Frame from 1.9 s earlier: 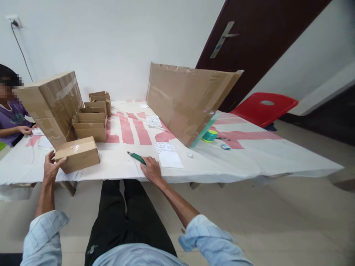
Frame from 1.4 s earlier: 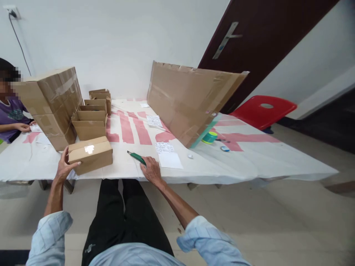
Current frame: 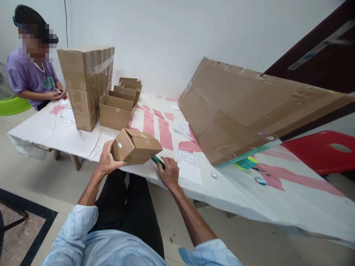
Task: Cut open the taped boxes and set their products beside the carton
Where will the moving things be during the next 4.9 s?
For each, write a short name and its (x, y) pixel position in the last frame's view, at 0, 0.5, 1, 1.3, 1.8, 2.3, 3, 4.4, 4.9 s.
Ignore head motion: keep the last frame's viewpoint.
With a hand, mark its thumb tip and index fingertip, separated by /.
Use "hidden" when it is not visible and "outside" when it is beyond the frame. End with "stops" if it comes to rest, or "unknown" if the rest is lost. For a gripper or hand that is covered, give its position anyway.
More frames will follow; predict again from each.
small taped cardboard box: (136, 147) (130, 148) (129, 153) (130, 152) (130, 153) (136, 147) (137, 143) hidden hidden
small white sticker: (120, 145) (127, 146) hidden hidden hidden (144, 137) (178, 147) (190, 157) (188, 156)
left hand: (125, 163)/(117, 139) (131, 164)/(122, 139) (137, 165)/(126, 139) (137, 165)/(126, 139) (136, 164)/(126, 139) (134, 163)/(128, 139) (127, 155)/(121, 138) unknown
right hand: (159, 162)/(159, 157) (136, 143)/(131, 142) (130, 145)/(128, 146) (131, 144)/(128, 145) (131, 142)/(129, 145) (145, 135)/(144, 139) (177, 145)/(176, 149) (191, 158)/(190, 159) (189, 158)/(188, 159)

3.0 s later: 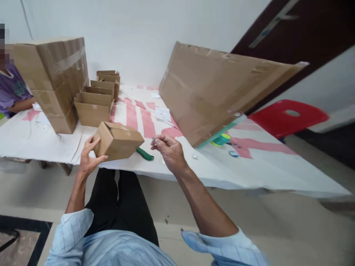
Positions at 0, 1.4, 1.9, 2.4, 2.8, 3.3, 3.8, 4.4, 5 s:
small taped cardboard box: (118, 141) hidden hidden (106, 141) (111, 143) (110, 141) (113, 143) (115, 148) (115, 149)
small white sticker: (155, 140) (172, 145) (170, 145) (172, 145) (169, 149) hidden hidden hidden hidden
right hand: (153, 139)/(154, 142) (173, 146)/(172, 148) (171, 146)/(171, 148) (170, 147)/(171, 147) (170, 150)/(169, 152) (169, 154)/(164, 152) (167, 158)/(163, 156) (146, 157)/(142, 152) (135, 154)/(135, 143)

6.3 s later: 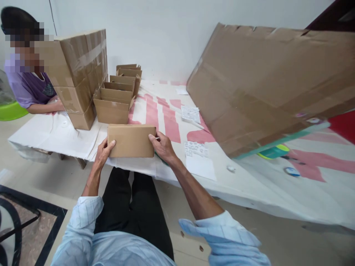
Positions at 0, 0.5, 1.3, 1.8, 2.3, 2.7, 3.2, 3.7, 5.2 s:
small taped cardboard box: (131, 141) (142, 142) (156, 142) (156, 143) (152, 145) (139, 150) (133, 151) stops
left hand: (115, 141)/(115, 137) (130, 149)/(120, 135) (157, 165)/(145, 145) (153, 169)/(138, 139) (146, 165)/(134, 138) (122, 166)/(113, 136) (119, 163)/(112, 135) (119, 160)/(112, 132) (118, 154)/(108, 143)
right hand: (149, 135)/(150, 138) (164, 140)/(164, 147) (174, 148)/(169, 150) (175, 148)/(169, 151) (173, 150)/(168, 152) (161, 159)/(158, 158) (153, 162)/(155, 157) (152, 161)/(155, 156) (160, 158)/(160, 158)

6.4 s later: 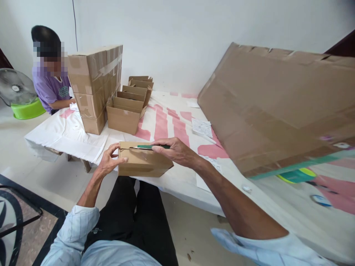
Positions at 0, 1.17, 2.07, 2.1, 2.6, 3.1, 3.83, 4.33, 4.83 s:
small taped cardboard box: (144, 160) (145, 160) (146, 158) (146, 158) (147, 157) (144, 154) (146, 155) (154, 164) (150, 161)
green utility knife: (149, 147) (159, 144) (183, 173) stops
pink pack of wet wipes: hidden hidden hidden hidden (147, 155) (147, 155) (145, 154) (144, 158) (144, 162)
left hand: (127, 159)/(124, 148) (127, 158)/(125, 145) (127, 167)/(126, 141) (127, 167)/(126, 141) (122, 164)/(125, 140) (131, 167)/(125, 135) (131, 167)/(123, 135) (132, 175)/(123, 143) (133, 181)/(124, 143)
right hand: (152, 148)/(148, 150) (155, 141)/(163, 144) (177, 153)/(173, 149) (173, 154)/(169, 148) (166, 170)/(162, 172) (157, 166)/(154, 165) (153, 156)/(154, 155) unknown

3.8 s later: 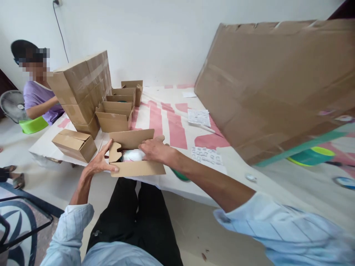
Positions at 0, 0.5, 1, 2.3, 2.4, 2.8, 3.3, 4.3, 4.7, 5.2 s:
small taped cardboard box: (136, 156) (142, 164) (141, 162) (140, 153) (140, 153) (140, 153) (140, 153) (140, 153) (141, 152) (145, 151)
pink pack of wet wipes: (134, 155) (134, 159) (133, 163) (130, 112) (130, 113) (132, 115) (132, 100) (127, 117) (117, 128) (115, 131)
left hand: (119, 170)/(112, 139) (120, 178)/(113, 147) (121, 183)/(113, 147) (124, 106)/(123, 109) (124, 107)/(123, 112) (123, 108)/(124, 115) (117, 92)/(122, 101) (117, 126)/(119, 109) (109, 135)/(114, 124) (110, 136)/(110, 127)

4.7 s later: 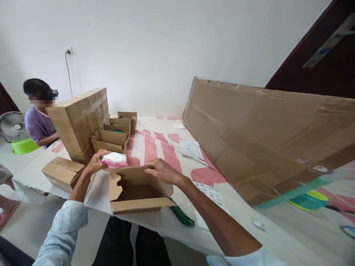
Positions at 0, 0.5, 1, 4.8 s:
small taped cardboard box: (139, 191) (144, 190) (147, 192) (144, 178)
right hand: (147, 171)/(152, 175) (153, 170)/(164, 172) (161, 170)/(172, 174) (146, 158)/(148, 163)

